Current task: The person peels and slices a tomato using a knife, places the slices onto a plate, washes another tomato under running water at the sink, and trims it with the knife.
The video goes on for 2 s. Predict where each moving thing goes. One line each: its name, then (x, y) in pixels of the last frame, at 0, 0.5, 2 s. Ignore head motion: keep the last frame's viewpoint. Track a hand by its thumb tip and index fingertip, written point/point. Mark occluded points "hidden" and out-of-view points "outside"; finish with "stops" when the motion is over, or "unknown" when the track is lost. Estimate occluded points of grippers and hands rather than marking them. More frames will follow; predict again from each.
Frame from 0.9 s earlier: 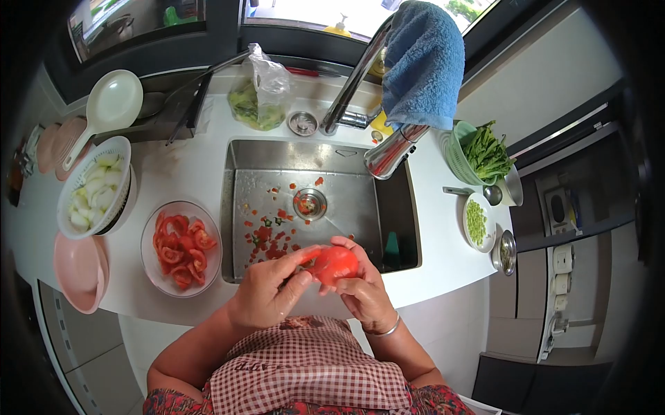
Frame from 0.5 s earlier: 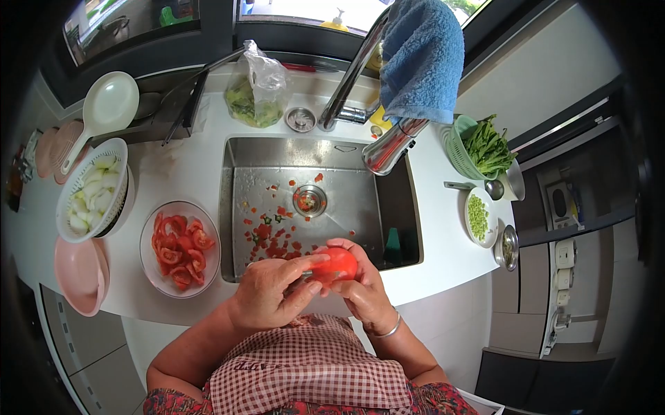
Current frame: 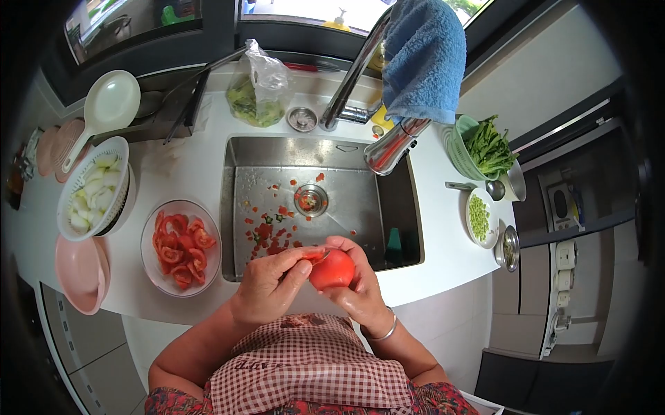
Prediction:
small paring knife: (318, 258) (307, 274) (328, 257)
left hand: (309, 270)/(316, 251) (313, 288)/(321, 257) (319, 270)/(323, 253)

